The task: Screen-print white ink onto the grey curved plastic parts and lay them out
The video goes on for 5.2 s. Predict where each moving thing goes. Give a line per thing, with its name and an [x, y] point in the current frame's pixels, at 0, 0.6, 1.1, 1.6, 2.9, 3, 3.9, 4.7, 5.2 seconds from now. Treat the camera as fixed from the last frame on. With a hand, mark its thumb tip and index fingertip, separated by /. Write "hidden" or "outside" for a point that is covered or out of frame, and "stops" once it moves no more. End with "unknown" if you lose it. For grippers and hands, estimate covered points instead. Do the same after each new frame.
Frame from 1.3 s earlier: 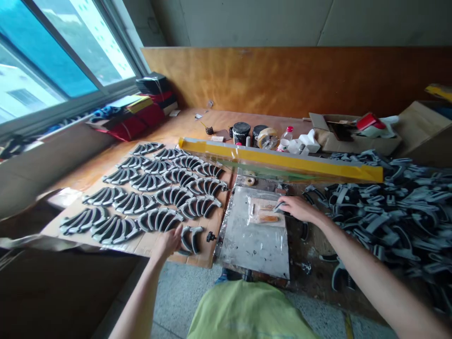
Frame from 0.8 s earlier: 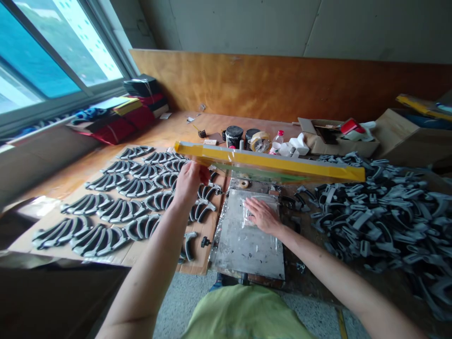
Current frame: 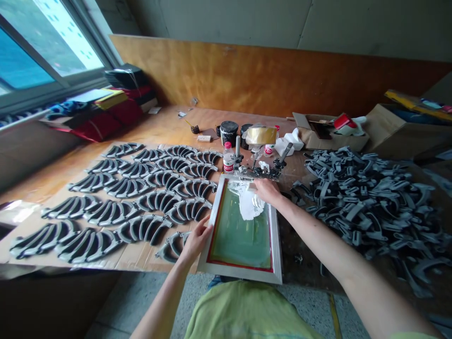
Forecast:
hinged screen-printing frame with green mesh: [242, 227] [242, 228] [243, 228] [259, 169] [269, 167] [269, 167] [247, 219] [243, 226] [242, 228]
small squeegee: [254, 186] [253, 205] [256, 175] hidden hidden hidden [259, 171] [261, 202] [257, 185]
grey curved plastic part: hidden hidden hidden [258, 209] [156, 255] [161, 255] hidden [161, 253] [161, 253]
grey curved plastic part: hidden hidden hidden hidden [297, 210] [274, 207] hidden hidden hidden
left hand: [212, 225]/[210, 217] [212, 225]/[211, 219] [204, 212]/[208, 209] [200, 166]/[207, 169] [162, 256]/[161, 267] [164, 244]/[160, 259] [200, 196]/[208, 199] [212, 225]/[209, 217] [212, 223]/[208, 216]
right hand: [255, 192]/[254, 190] [260, 206]/[254, 208] [263, 175]/[263, 161] [265, 211]/[264, 209] [292, 213]/[302, 217] [275, 210]/[275, 208] unknown

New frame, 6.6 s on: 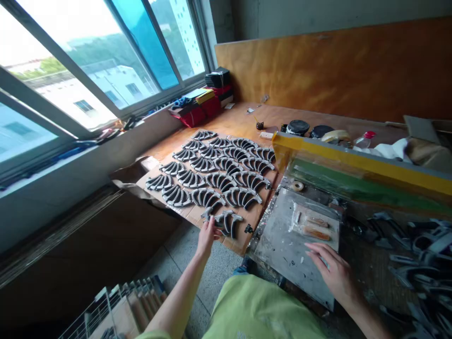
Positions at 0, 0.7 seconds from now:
left hand: [214, 216]/[217, 224] [207, 221]/[208, 230]
right hand: [309, 253]/[304, 246] [275, 261]/[272, 265]

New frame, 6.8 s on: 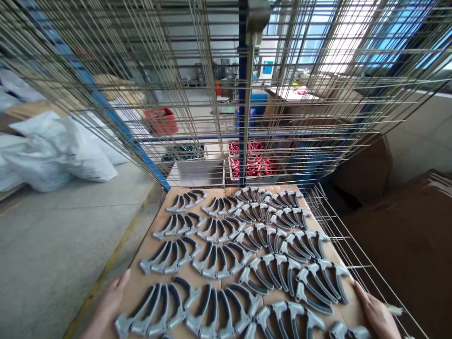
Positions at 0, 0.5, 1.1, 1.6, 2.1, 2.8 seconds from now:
cardboard sheet: [237, 268] [237, 272] [236, 280] stops
hinged wire rack shelf: [244, 104] [244, 104] [232, 118] [236, 237] [235, 262] [234, 266]
left hand: [131, 272]/[133, 282] [147, 230]/[153, 225] [198, 16]/[185, 28] outside outside outside

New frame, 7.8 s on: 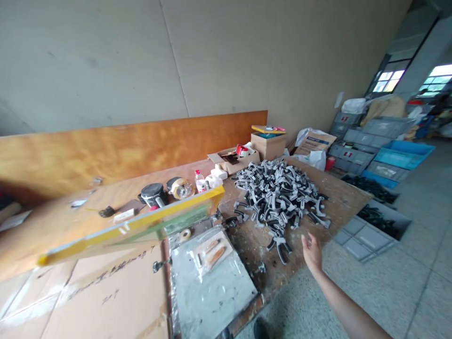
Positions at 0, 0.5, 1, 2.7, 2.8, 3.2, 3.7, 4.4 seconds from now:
hinged screen-printing frame with green mesh: [145, 235] [145, 235] [145, 235] [187, 247] [194, 266] [203, 281] stops
small squeegee: hidden [191, 209] [191, 209] [191, 209] [191, 209] [196, 227] [199, 237] [212, 244]
right hand: [303, 234]/[306, 232] [269, 216]/[278, 219] [279, 222]/[276, 214] [212, 248]/[208, 241] [221, 227]/[218, 226] [201, 231]/[196, 225] [201, 240]/[202, 237] [217, 241]/[212, 251]

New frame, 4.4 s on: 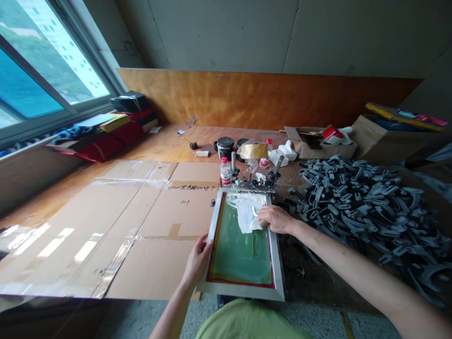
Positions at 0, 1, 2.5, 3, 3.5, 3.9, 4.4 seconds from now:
hinged screen-printing frame with green mesh: [242, 240] [249, 205] [246, 179] [243, 239] [242, 239] [242, 240] [245, 220]
small squeegee: [261, 218] [256, 178] [256, 178] [256, 178] [257, 220] [254, 224] [254, 182]
left hand: [212, 240]/[212, 235] [192, 195]/[205, 195] [192, 174]/[204, 184] [209, 238]/[207, 229] [210, 239]/[211, 235] [210, 239]/[211, 237] [189, 206]/[204, 208]
right hand: [267, 219]/[259, 224] [278, 198]/[277, 197] [254, 226]/[249, 224] [263, 196]/[261, 184] [263, 222]/[256, 227] [258, 224]/[253, 227] [274, 180]/[273, 176]

